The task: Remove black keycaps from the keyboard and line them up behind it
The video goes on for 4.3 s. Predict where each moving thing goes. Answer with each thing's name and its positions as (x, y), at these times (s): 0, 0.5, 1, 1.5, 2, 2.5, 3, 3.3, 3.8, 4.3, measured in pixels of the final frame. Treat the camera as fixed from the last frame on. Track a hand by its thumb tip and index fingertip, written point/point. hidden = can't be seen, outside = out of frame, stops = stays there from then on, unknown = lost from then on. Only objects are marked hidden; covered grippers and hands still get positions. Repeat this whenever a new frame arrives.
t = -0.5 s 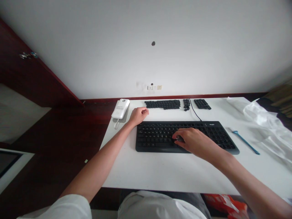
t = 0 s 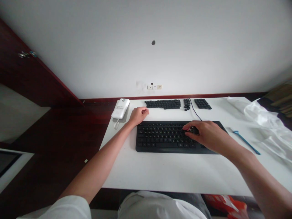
small black keycap prying tool: (193, 130) (198, 130) (206, 126) (208, 126) (187, 140) (203, 136) (209, 131) (213, 129) (205, 125) (187, 123)
right hand: (187, 132)/(183, 129) (190, 132)/(188, 130) (197, 127)/(196, 125) (197, 126)/(196, 124) (187, 139)/(180, 140) (196, 135)/(194, 137) unknown

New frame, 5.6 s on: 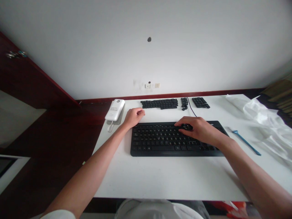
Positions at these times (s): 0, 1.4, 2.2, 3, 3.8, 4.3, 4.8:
small black keycap prying tool: (187, 127) (180, 142) (186, 133) (186, 132) (182, 134) (181, 135) (198, 129)
right hand: (181, 129)/(175, 126) (174, 142)/(168, 141) (173, 136)/(174, 134) (172, 125)/(181, 140) (168, 128)/(175, 143) (167, 129)/(175, 143) (183, 121)/(180, 129)

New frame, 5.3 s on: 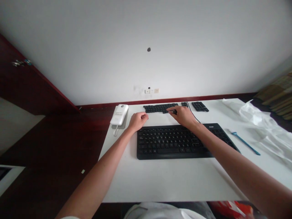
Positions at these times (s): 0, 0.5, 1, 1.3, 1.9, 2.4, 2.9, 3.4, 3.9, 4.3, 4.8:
small black keycap prying tool: (174, 112) (170, 115) (175, 117) (174, 119) (174, 119) (174, 117) (177, 115) (193, 140) (190, 140) (192, 142) (187, 144)
black keycap: (168, 110) (165, 116) (165, 117) (164, 119) (164, 119) (166, 117) (167, 112) stops
left hand: (147, 116)/(147, 120) (147, 116)/(147, 120) (159, 119)/(157, 115) (165, 121)/(163, 120) (161, 118)/(159, 121) (146, 114)/(143, 116) (146, 116)/(143, 118) stops
right hand: (170, 112)/(167, 110) (168, 116)/(165, 116) (165, 117)/(166, 118) (165, 118)/(164, 119) (164, 119)/(165, 120) (170, 117)/(167, 115) (172, 117)/(170, 116) (183, 141)/(180, 137) (183, 141)/(179, 137) (184, 143)/(180, 140) (182, 145)/(178, 144)

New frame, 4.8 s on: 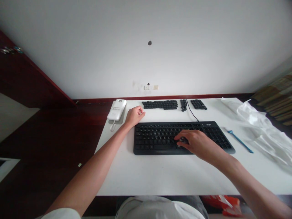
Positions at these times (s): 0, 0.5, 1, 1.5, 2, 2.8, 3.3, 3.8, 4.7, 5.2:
small black keycap prying tool: (183, 141) (184, 138) (199, 125) (189, 130) (187, 131) (187, 133) (193, 135) (188, 127) (171, 113) (171, 113)
black keycap: hidden hidden hidden hidden hidden hidden hidden (178, 123) (167, 114) (167, 113)
right hand: (179, 141)/(175, 140) (180, 141)/(174, 136) (186, 118)/(194, 132) (176, 125)/(183, 139) (175, 126)/(182, 140) (175, 128)/(180, 142) (182, 125)/(186, 140) (179, 121)/(179, 127) (168, 114)/(167, 114) (168, 114)/(166, 113)

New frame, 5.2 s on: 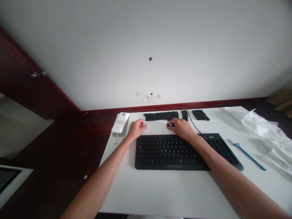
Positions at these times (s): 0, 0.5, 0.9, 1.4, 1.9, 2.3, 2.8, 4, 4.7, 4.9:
small black keycap prying tool: (172, 125) (189, 142) (194, 155) (196, 156) (191, 154) (186, 151) (202, 141) (191, 148) stops
right hand: (168, 126)/(167, 125) (179, 143)/(176, 140) (186, 154)/(182, 151) (186, 155)/(182, 153) (185, 156)/(181, 154) (186, 156)/(181, 154) (185, 139)/(194, 148) (179, 140)/(186, 156) stops

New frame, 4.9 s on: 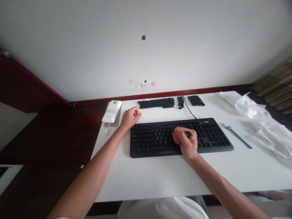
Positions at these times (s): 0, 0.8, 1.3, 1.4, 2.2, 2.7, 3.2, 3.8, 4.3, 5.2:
small black keycap prying tool: (188, 134) (203, 124) (176, 96) (174, 95) (166, 105) (166, 103) (166, 106) (165, 108) (165, 109) (195, 132)
black keycap: hidden hidden (170, 101) (168, 100) (164, 108) (164, 108) (164, 113) (165, 112) (166, 112) hidden
right hand: (176, 128)/(180, 143) (188, 115)/(193, 131) (169, 100)/(171, 103) (169, 99)/(168, 101) (165, 108)/(166, 108) (167, 106)/(164, 106) (166, 110)/(166, 110) (167, 114)/(165, 113) (168, 117)/(166, 114) (185, 132)/(181, 131)

